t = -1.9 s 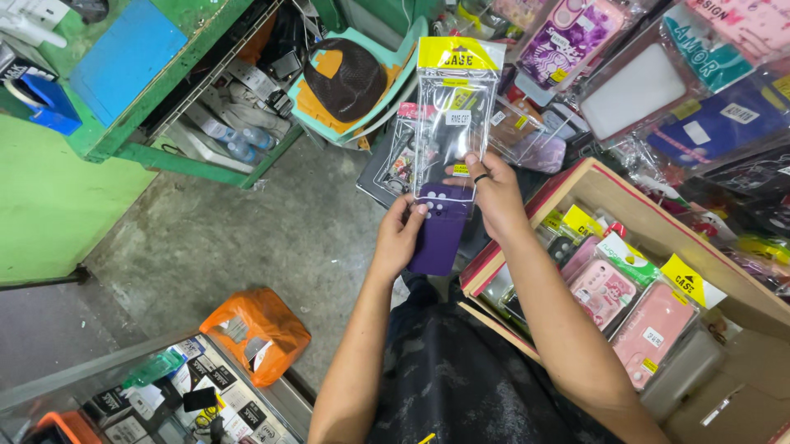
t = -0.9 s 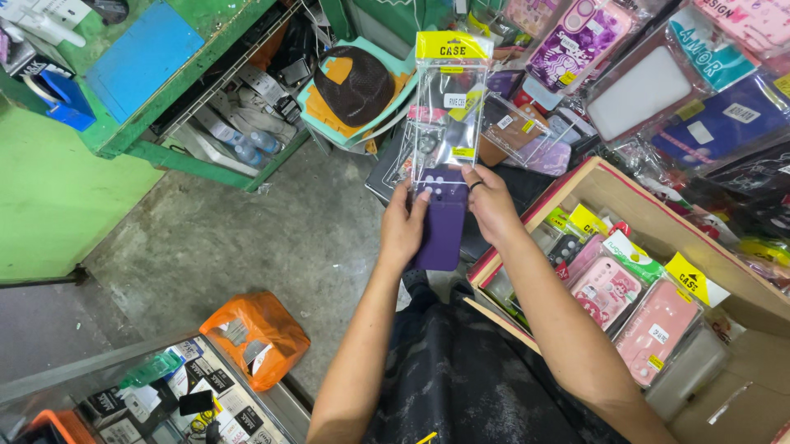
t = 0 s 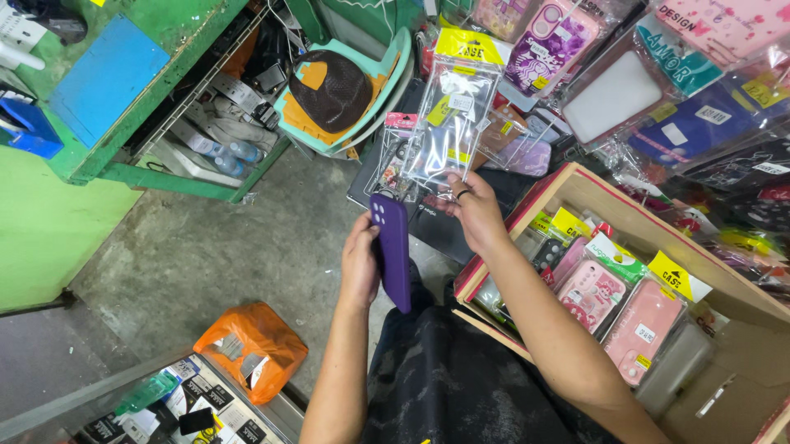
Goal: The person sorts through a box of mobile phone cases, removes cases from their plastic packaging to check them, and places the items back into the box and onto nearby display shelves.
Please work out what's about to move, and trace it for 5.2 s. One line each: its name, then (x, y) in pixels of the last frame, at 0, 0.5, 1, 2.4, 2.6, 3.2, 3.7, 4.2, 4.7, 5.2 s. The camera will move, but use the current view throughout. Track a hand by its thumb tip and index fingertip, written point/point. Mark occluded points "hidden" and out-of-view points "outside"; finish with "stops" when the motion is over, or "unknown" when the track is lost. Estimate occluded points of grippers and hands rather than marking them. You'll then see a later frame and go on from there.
purple phone case: (393, 250) (402, 242) (407, 222) (410, 212) (413, 214) (407, 198) (384, 211) (391, 202) (414, 214) (412, 219)
clear sleeve with yellow header: (454, 113) (438, 108) (435, 96) (445, 80) (453, 85) (444, 111) (420, 138) (444, 196) stops
left hand: (374, 229)/(385, 210) (393, 191)/(423, 197) (403, 173)/(416, 190) (420, 164)/(430, 176) (427, 167)/(437, 181) (427, 152)/(436, 172) (409, 174)/(410, 192) (402, 165)/(409, 178) (415, 184)/(415, 186) (414, 190)/(414, 190)
right hand: (454, 176)/(444, 174) (453, 178)/(440, 175) (444, 175)/(437, 174) (464, 167)/(455, 188) (472, 168)/(459, 181) (472, 196)/(463, 199) (446, 205)/(455, 203) (438, 246)/(434, 243) stops

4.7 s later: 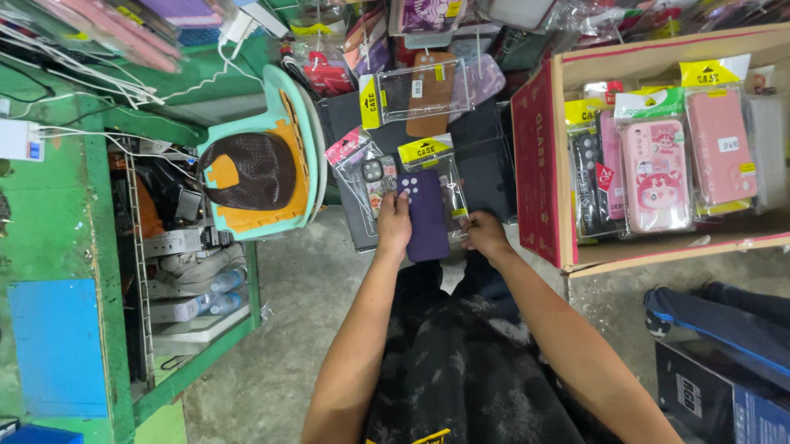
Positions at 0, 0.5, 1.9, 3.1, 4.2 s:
purple phone case: (423, 216) (426, 222) (425, 174) (437, 192) (437, 192)
clear sleeve with yellow header: (442, 179) (441, 176) (425, 165) (646, 86) (646, 86)
pink cartoon phone case: (657, 175) (657, 175) (657, 175) (670, 165) (548, 123)
clear sleeve with green header: (655, 162) (655, 162) (655, 162) (673, 147) (539, 98)
left hand: (403, 193)/(403, 193) (408, 199)/(406, 197) (428, 194)/(421, 180) (648, 157)/(618, 131) (503, 124)/(487, 107)
right hand: (465, 223)/(464, 226) (466, 219)/(463, 220) (446, 221)/(446, 205) (662, 140)/(665, 119) (556, 132)/(535, 124)

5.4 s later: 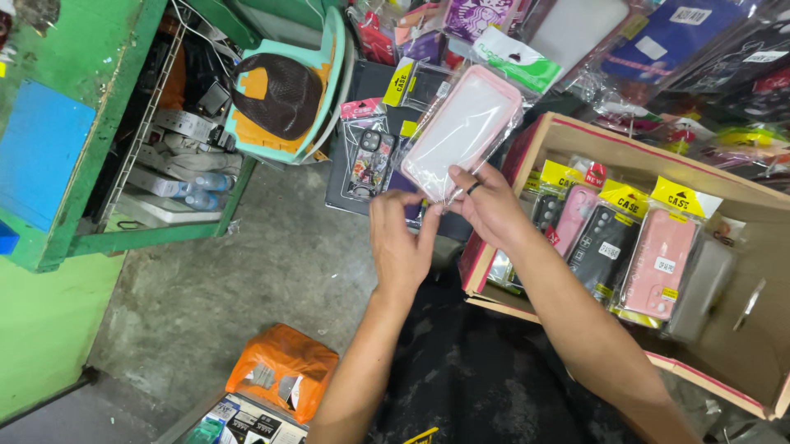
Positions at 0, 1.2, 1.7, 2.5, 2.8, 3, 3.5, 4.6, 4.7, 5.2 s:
pink cartoon phone case: (460, 133) (435, 141) (453, 132) (431, 149) stops
clear sleeve with green header: (475, 116) (448, 121) (467, 119) (443, 129) stops
white foam insert: (460, 134) (435, 143) (452, 134) (430, 151) stops
left hand: (441, 207)/(418, 193) (428, 205)/(418, 213) (357, 215)/(378, 220) (354, 226)/(362, 223) (321, 234)/(337, 235) (310, 245)/(335, 246) (361, 221)/(358, 214) (397, 217)/(392, 211) (377, 209)/(379, 205) (396, 206)/(395, 206)
right hand: (457, 171)/(444, 159) (427, 187)/(424, 178) (434, 177)/(427, 171) (424, 194)/(419, 187) (424, 195)/(419, 187) (424, 194)/(419, 187) (423, 194)/(418, 186) (429, 190)/(420, 176) (428, 193)/(417, 176) (430, 178)/(417, 173)

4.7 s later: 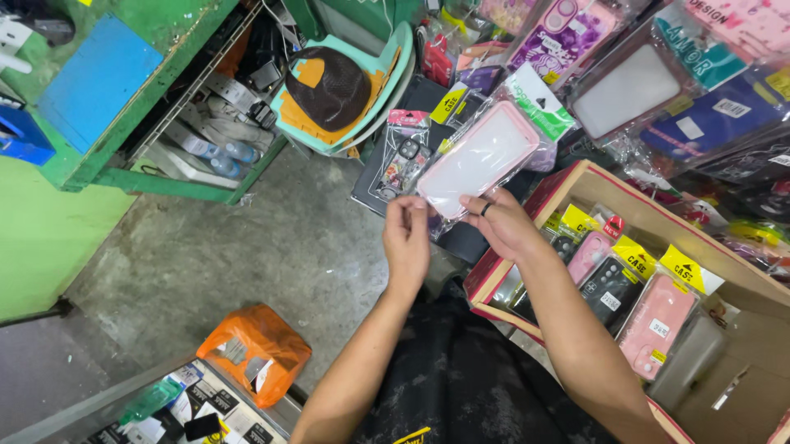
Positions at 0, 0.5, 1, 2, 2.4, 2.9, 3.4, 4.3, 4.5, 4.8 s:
pink cartoon phone case: (476, 160) (475, 162) (443, 171) (433, 191) (368, 196) (436, 173) (446, 171) (444, 184) stops
clear sleeve with green header: (491, 146) (489, 147) (469, 149) (464, 153) (492, 148) (484, 139) (490, 139) (487, 154) (493, 154) (495, 152)
white foam insert: (475, 162) (474, 163) (443, 172) (433, 192) (367, 198) (436, 174) (446, 172) (442, 185) (442, 185) (429, 189)
left hand: (419, 201)/(421, 199) (433, 204)/(432, 204) (404, 201)/(409, 201) (406, 221)/(406, 229) (317, 210)/(329, 215) (405, 207)/(401, 197) (428, 223)/(409, 188) (442, 230)/(404, 197) (445, 228)/(407, 195) (428, 226)/(417, 203)
right hand: (466, 198)/(459, 182) (472, 186)/(459, 179) (476, 178)/(451, 189) (476, 181)/(458, 198) (491, 174)/(471, 179) (460, 191)/(449, 180) (457, 195)/(450, 185) (453, 207)/(443, 197) stops

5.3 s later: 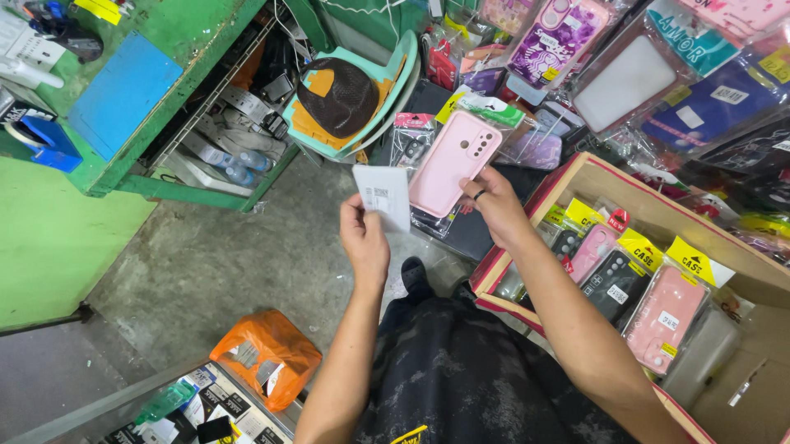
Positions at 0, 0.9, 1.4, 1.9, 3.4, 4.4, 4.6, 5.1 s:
pink cartoon phone case: (454, 164) (423, 161) (448, 173) (451, 173) (432, 197) (431, 197) (429, 199) (407, 192)
clear sleeve with green header: (486, 128) (464, 127) (477, 135) (484, 140) (441, 145) (437, 158) (436, 165) (410, 179)
white foam insert: (383, 197) (428, 226) (462, 243) (463, 248) (432, 201) (430, 202) (427, 202) (406, 193)
left hand: (371, 212)/(370, 196) (401, 204)/(402, 207) (444, 224)/(433, 209) (456, 231)/(444, 211) (427, 206)/(401, 181) (421, 198)/(409, 175) (419, 195)/(408, 173) (398, 185)/(389, 170)
right hand: (463, 181)/(458, 171) (474, 170)/(455, 165) (472, 174)/(457, 164) (463, 179)/(459, 169) (453, 205)/(443, 191) (443, 208)/(437, 193) (443, 205)/(440, 188) (478, 179)/(476, 156)

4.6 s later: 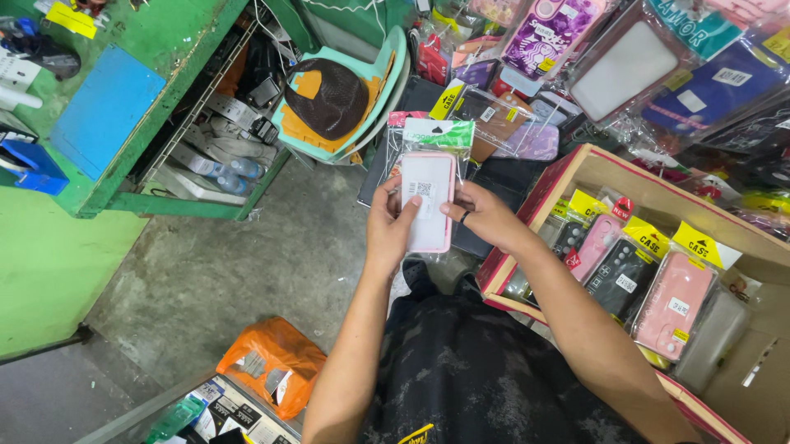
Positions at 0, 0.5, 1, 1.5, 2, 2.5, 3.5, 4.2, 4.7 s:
pink cartoon phone case: (427, 201) (403, 194) (406, 176) (410, 175) (409, 171) (395, 175) stops
clear sleeve with green header: (432, 165) (406, 179) (409, 168) (413, 167) (413, 162) (399, 166) stops
white foam insert: (426, 203) (403, 195) (405, 176) (409, 175) (408, 171) (393, 174) stops
packaged plain pink case: (676, 298) (676, 298) (676, 298) (676, 298) (676, 298) (676, 298) (657, 311) (631, 236) (530, 241)
left hand: (418, 200)/(404, 178) (395, 189)/(384, 174) (402, 160)/(397, 150) (401, 163)/(391, 152) (397, 151)/(385, 143) (584, 236)/(584, 218) (655, 295)/(623, 266) (608, 253)/(596, 237) (534, 290)/(547, 267)
right hand: (443, 208)/(438, 190) (476, 179)/(473, 155) (475, 178)/(471, 161) (474, 179)/(471, 165) (500, 185)/(491, 174) (648, 235)/(647, 220) (683, 277)/(699, 256) (643, 271)/(636, 249) (634, 234)/(565, 219)

